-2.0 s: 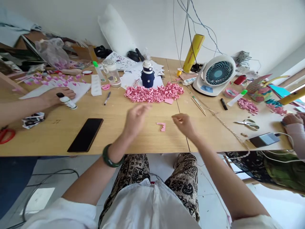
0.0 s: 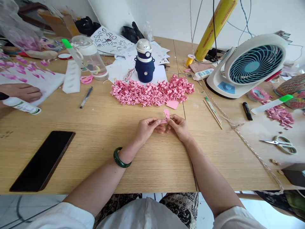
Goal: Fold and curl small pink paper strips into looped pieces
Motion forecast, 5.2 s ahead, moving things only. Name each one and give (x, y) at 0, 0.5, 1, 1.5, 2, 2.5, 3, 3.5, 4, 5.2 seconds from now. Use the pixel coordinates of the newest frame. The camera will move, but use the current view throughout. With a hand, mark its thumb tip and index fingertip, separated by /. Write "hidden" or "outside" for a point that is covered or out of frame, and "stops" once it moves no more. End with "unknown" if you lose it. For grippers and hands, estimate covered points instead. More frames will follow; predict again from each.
L-shaped fringed pink paper piece: (165, 118) (167, 117) stops

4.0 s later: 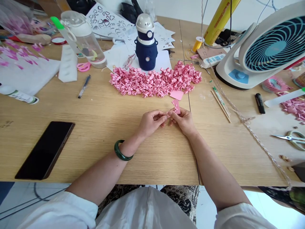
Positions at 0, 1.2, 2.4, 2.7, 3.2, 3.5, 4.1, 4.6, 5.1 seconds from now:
left hand: (169, 116)/(168, 117) (166, 115)/(167, 116) (164, 108)/(166, 113) (167, 112)/(168, 112) (167, 114)/(164, 117) (165, 109)/(167, 113) stops

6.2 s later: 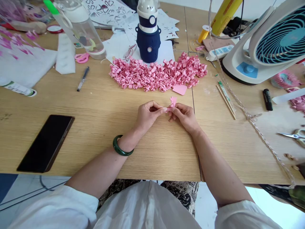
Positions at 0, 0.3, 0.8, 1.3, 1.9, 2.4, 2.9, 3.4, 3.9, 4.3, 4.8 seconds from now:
left hand: (168, 109)/(162, 111) (168, 109)/(161, 111) (170, 110)/(160, 111) (162, 100)/(164, 105) (165, 106)/(168, 107) (167, 109)/(164, 111) (168, 112)/(163, 111) (168, 109)/(168, 106) (164, 107)/(165, 108) (165, 110)/(166, 111) (166, 113)/(161, 113)

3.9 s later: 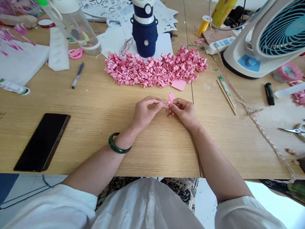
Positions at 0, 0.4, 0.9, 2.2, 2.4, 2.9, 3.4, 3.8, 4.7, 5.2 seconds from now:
L-shaped fringed pink paper piece: (170, 101) (169, 102) (166, 103) (168, 102) (168, 102) (166, 103) (166, 103) (169, 100) (178, 99) (177, 101)
left hand: (162, 103)/(164, 105) (163, 106)/(164, 107) (165, 109)/(159, 110) (165, 107)/(163, 106) (166, 108)/(163, 107) (165, 109)/(162, 102) (166, 109)/(163, 97) (168, 108)/(163, 94) (171, 107)/(169, 108) (166, 106)/(165, 109)

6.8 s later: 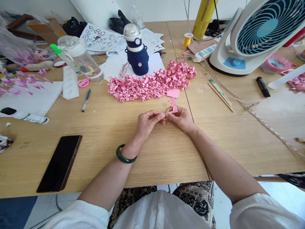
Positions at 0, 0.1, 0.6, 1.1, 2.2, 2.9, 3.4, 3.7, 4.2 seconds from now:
left hand: (167, 114)/(165, 116) (166, 114)/(165, 116) (165, 113)/(165, 114) (166, 114)/(166, 114) (162, 110)/(163, 114) (164, 114)/(163, 116) (164, 115)/(161, 118) (161, 110)/(163, 115) (164, 115)/(164, 116)

